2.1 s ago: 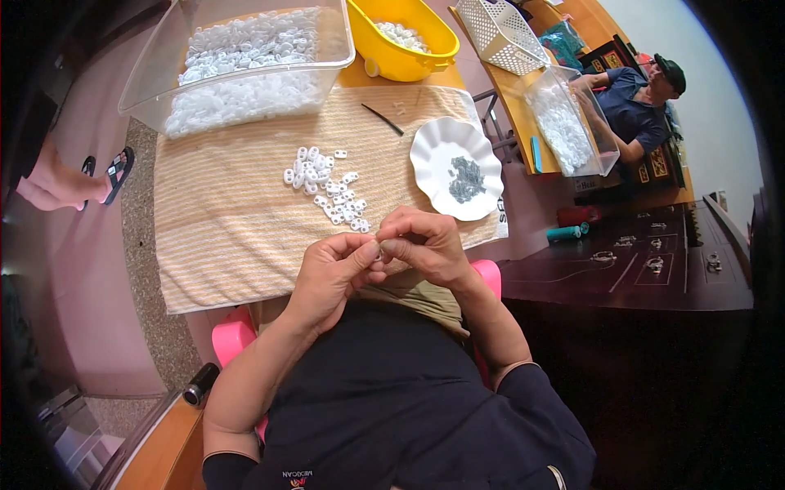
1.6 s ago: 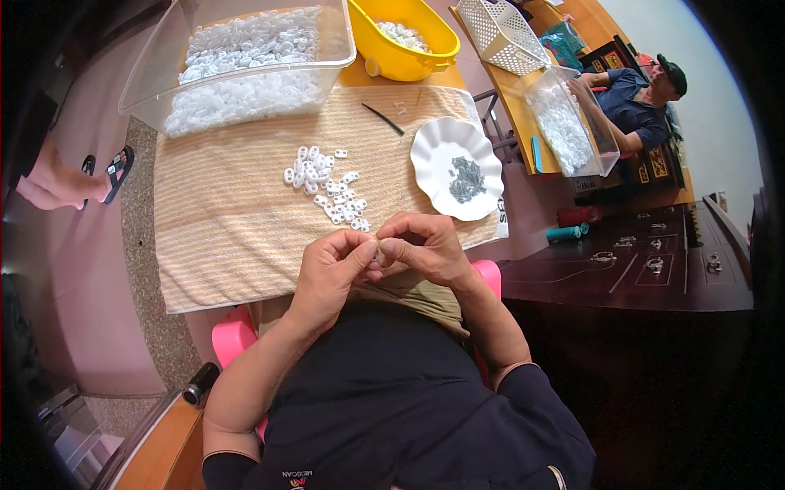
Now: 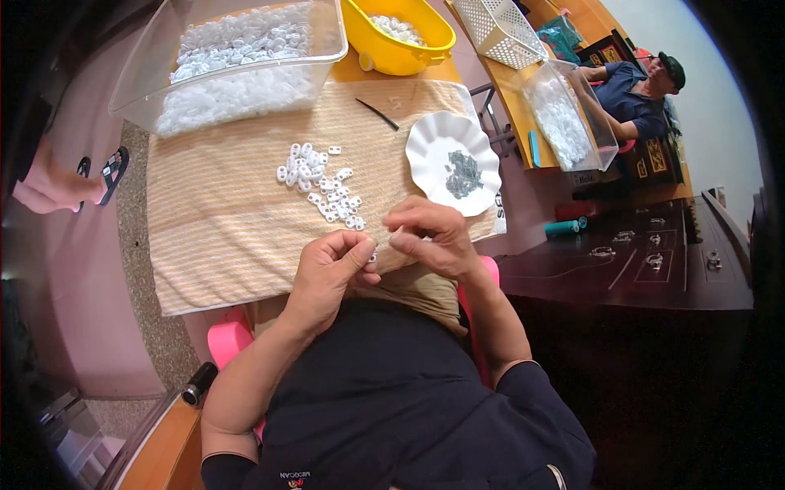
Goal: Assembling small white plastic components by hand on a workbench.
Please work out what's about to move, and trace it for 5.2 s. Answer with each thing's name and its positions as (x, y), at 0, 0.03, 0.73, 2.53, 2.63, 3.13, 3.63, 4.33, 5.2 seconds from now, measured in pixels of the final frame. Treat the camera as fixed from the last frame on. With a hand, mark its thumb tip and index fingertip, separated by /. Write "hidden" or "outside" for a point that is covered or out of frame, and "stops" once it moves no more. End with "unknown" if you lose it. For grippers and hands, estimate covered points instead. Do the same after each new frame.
small white plastic insert with holes: (373, 256) (373, 256) (371, 247) (362, 236) (362, 236) (363, 240) (364, 236) (351, 227) (346, 224)
left hand: (370, 240)/(375, 249) (369, 240)/(375, 248) (365, 242)/(369, 236) (360, 242)/(362, 230) (360, 242)/(362, 230) (363, 244)/(366, 231) (361, 242)/(363, 228) (347, 234)/(346, 218) (343, 232)/(341, 217)
right hand: (396, 239)/(389, 225) (393, 240)/(386, 227) (386, 231)/(381, 228) (374, 235)/(373, 238) (375, 235)/(372, 238) (375, 238)/(376, 245) (375, 234)/(375, 241) (335, 187)/(320, 181) (335, 180)/(326, 171)

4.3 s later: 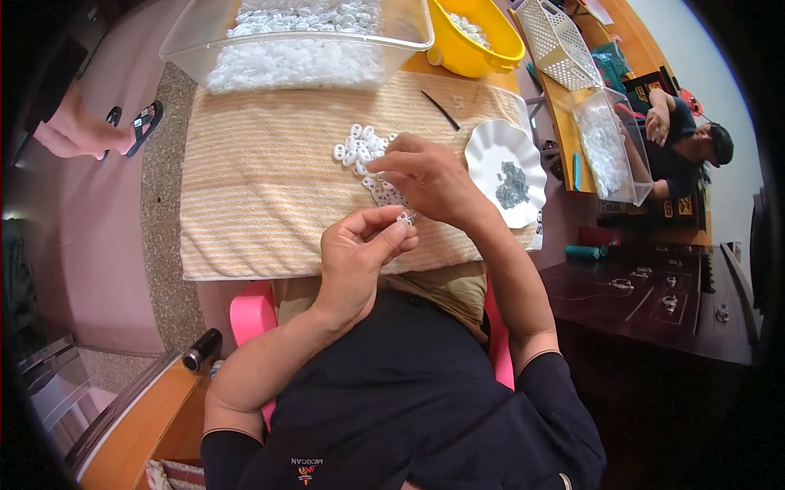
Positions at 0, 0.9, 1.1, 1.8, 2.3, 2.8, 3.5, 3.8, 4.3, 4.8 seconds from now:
white oval plastic shell: hidden hidden (404, 182) (414, 186) (414, 199) (410, 211) (408, 219) (411, 217) stops
right hand: (392, 175)/(378, 167) (392, 168)/(385, 157) (413, 171)/(409, 163) (416, 197)/(412, 177) (417, 206)/(411, 185) (413, 220)/(404, 199) (414, 227)/(399, 205) (415, 229)/(403, 208) (419, 223)/(408, 199) (416, 225)/(406, 201)

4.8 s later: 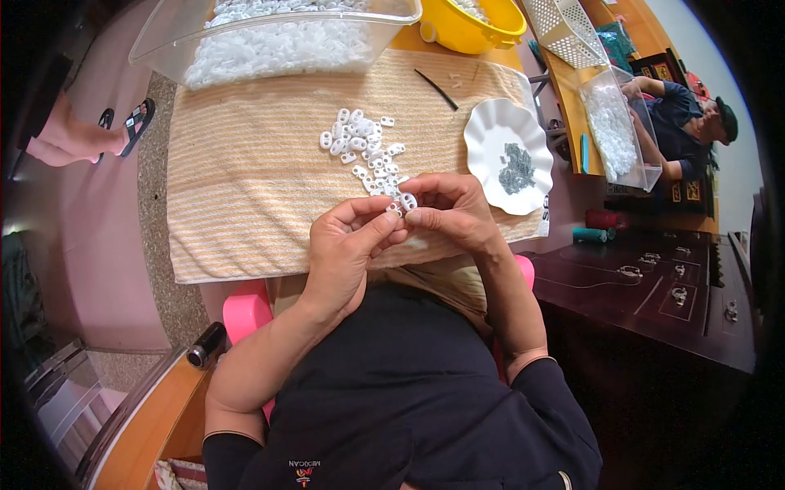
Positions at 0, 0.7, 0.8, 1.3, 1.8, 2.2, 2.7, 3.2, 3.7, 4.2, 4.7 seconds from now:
white oval plastic shell: (408, 202) (407, 208) (408, 208) (408, 209) (410, 212) (412, 213) (413, 224) (415, 231) (422, 218) (556, 103) hidden
left hand: (390, 215)/(391, 202) (394, 216)/(394, 206) (395, 217)/(395, 206) (397, 218)/(396, 208) (399, 222)/(398, 211) (403, 222)/(400, 212) (408, 228)/(399, 227) (413, 232)/(403, 232) (406, 223)/(403, 226) stops
right hand: (413, 215)/(401, 189) (411, 221)/(399, 196) (412, 222)/(399, 197) (414, 223)/(400, 198) (414, 227)/(402, 201) (417, 226)/(403, 201) (419, 239)/(407, 212) (418, 254)/(407, 223) (423, 236)/(421, 209) (543, 113)/(559, 90) (529, 22)/(535, 16)

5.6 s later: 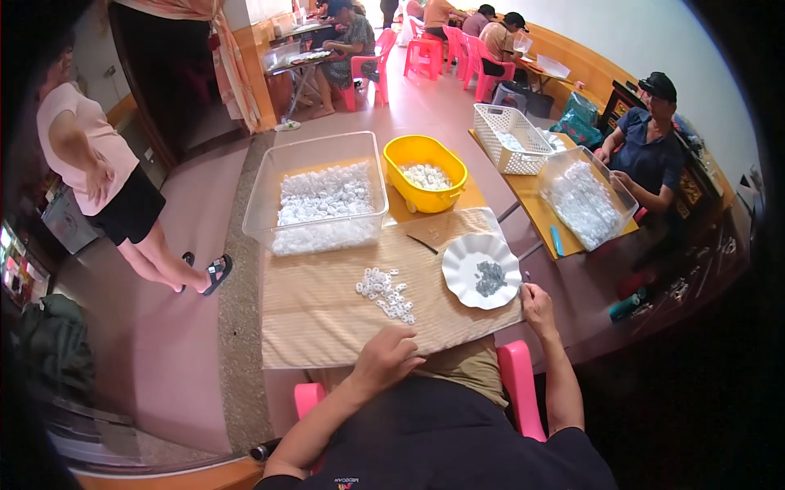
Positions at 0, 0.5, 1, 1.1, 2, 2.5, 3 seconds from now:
left hand: (419, 360)/(413, 349) (403, 351)/(403, 343) (403, 343)/(404, 338) (403, 342)/(404, 337) (406, 349)/(397, 334) (351, 454)/(292, 421) unknown
right hand: (524, 286)/(525, 285) (521, 284)/(521, 286) (519, 278)/(519, 279) (519, 277)/(519, 279) (526, 274)/(531, 273) (631, 336)/(641, 267) unknown

